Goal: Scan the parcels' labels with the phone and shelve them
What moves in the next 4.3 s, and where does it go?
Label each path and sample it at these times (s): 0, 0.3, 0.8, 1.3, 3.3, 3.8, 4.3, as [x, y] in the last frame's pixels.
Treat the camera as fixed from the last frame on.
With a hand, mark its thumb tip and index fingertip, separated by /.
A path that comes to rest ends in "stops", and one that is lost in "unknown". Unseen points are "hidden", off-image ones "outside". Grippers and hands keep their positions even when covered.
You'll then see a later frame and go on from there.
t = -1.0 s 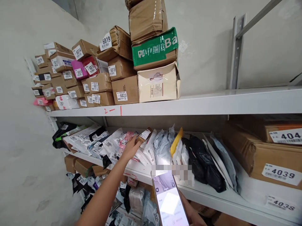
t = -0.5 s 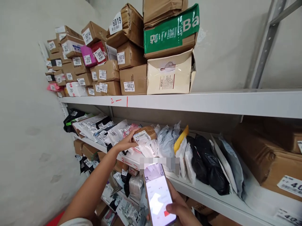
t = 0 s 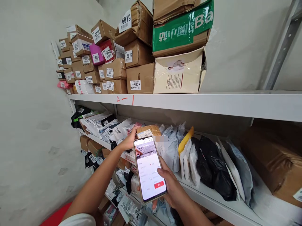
smartphone: [150, 168] [150, 167] [152, 166] [159, 169] hidden hidden outside
small taped brown parcel: [148, 133] [148, 133] [149, 133] [149, 135] outside hidden hidden
left hand: [143, 145]/[141, 128] [144, 143]/[142, 128] [145, 144]/[142, 127] [143, 142]/[143, 131] outside unknown
right hand: [155, 168]/[149, 154] [155, 166]/[150, 152] [157, 165]/[151, 152] [162, 171]/[157, 160] unknown

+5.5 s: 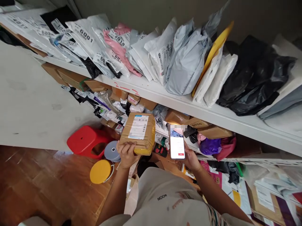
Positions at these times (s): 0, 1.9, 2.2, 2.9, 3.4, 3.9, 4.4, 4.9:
smartphone: [177, 142] [148, 144] [155, 145] [190, 148] [196, 149] [197, 148] [199, 148] [203, 150]
cardboard parcel with yellow tape: [138, 132] hidden [140, 134] [126, 138] [129, 137] [130, 135] [131, 134] [132, 132]
right hand: [184, 149]/[178, 138] [152, 148]/[149, 133] [159, 159]/[156, 134] [198, 168]/[190, 133] [209, 171]/[199, 131] [208, 170]/[201, 131] [211, 170]/[202, 131] [218, 173]/[204, 131]

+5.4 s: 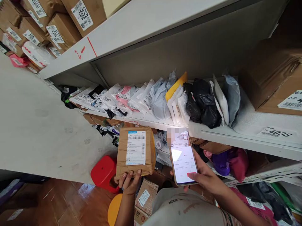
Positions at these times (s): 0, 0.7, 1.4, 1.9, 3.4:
smartphone: [183, 159] [184, 158] [185, 158] [188, 157] [228, 171]
right hand: [188, 174]/[189, 143] [190, 173]/[186, 143] [192, 175]/[188, 143] [194, 175]/[191, 144] [259, 212]/[222, 155]

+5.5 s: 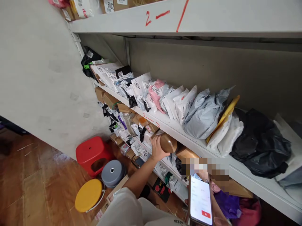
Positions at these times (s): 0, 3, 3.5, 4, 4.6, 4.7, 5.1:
smartphone: [200, 198] hidden hidden outside [170, 188] stops
plain cardboard box with white label: [168, 143] [148, 191] [152, 177] [155, 168] [157, 157] stops
left hand: [169, 152]/[160, 136] [123, 174]/[121, 158] unknown

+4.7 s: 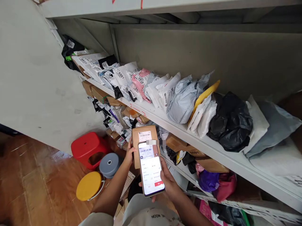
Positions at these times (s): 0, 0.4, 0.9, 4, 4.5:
smartphone: [151, 168] [151, 169] [151, 168] hidden [229, 224]

